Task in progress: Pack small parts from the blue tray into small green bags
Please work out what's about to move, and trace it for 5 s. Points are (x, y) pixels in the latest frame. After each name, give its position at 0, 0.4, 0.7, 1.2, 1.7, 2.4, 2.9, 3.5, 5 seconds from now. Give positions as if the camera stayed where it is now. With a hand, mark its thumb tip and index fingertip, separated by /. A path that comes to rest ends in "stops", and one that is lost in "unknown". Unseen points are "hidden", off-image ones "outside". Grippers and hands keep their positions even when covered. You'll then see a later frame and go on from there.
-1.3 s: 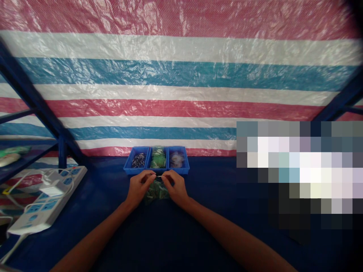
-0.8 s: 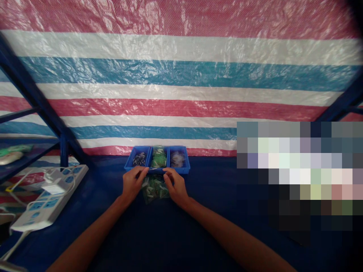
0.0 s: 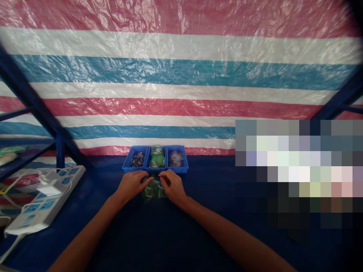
small green plastic bag: hidden hidden (151, 182) (154, 178) (157, 176) (156, 174) (156, 176) stops
left hand: (151, 179)/(148, 179) (152, 187)/(150, 179) (149, 181)/(147, 183) (149, 176)/(151, 175) (154, 178)/(155, 173) (153, 176)/(151, 170) (154, 177)/(153, 177) (156, 178)/(154, 170) (156, 180)/(156, 174)
right hand: (163, 178)/(159, 178) (164, 177)/(159, 176) (164, 177)/(159, 177) (158, 180)/(158, 180) (160, 179)/(165, 186) (166, 178)/(161, 169) (161, 178)/(162, 184) (164, 177)/(162, 173) (164, 177)/(162, 177)

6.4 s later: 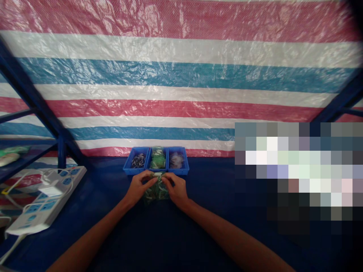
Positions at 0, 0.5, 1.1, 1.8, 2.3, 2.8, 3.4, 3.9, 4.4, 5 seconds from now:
small green plastic bag: (158, 178) (158, 176) (159, 179) (159, 150) (159, 155) stops
left hand: (157, 180)/(156, 178) (155, 176)/(154, 171) (156, 179)/(155, 180) (158, 150)/(158, 146) (158, 156)/(160, 155) (159, 159)/(159, 158) (151, 177)/(154, 175) (149, 177)/(150, 177) (153, 178)/(155, 177) (151, 176)/(153, 175)

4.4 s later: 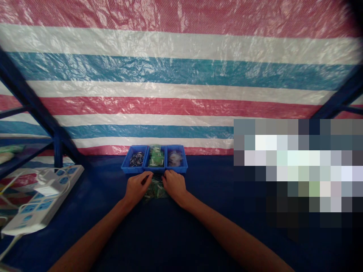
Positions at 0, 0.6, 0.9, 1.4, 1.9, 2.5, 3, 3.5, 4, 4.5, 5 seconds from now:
right hand: (164, 177)/(166, 178) (161, 175)/(161, 175) (162, 174)/(160, 175) (161, 176)/(160, 177) (163, 174)/(159, 172) (162, 175)/(159, 172) (161, 175)/(159, 176) (162, 175)/(159, 177) (161, 175)/(160, 177) (163, 174)/(161, 178) (160, 176)/(158, 176)

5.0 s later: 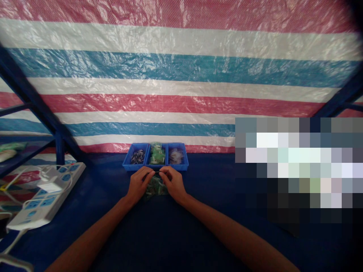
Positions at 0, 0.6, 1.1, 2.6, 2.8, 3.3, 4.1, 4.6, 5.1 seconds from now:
left hand: (154, 173)/(155, 176) (156, 176)/(158, 173) (154, 174)/(154, 178) (151, 173)/(155, 169) (150, 172)/(153, 167) (154, 174)/(152, 170) (152, 172)/(154, 167) (152, 173)/(154, 168) (155, 174)/(155, 175)

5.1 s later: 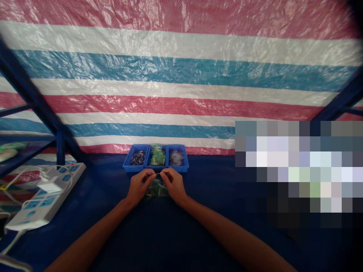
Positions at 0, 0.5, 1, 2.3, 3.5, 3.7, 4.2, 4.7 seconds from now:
left hand: (155, 176)/(155, 176) (154, 175)/(154, 180) (155, 176)/(154, 174) (153, 176)/(154, 175) (152, 175)/(155, 172) (149, 174)/(152, 170) (149, 172)/(153, 165) (152, 174)/(153, 169)

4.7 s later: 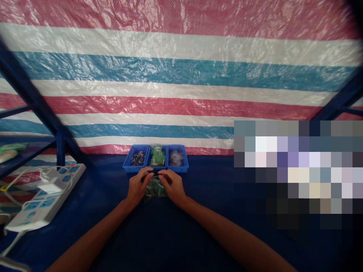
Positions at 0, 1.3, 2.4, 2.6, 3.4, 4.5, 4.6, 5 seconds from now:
left hand: (152, 174)/(153, 170) (153, 175)/(154, 176) (155, 177)/(156, 175) (155, 177)/(156, 175) (153, 175)/(151, 185) (153, 176)/(151, 185) (154, 176)/(153, 183) (155, 177)/(157, 176)

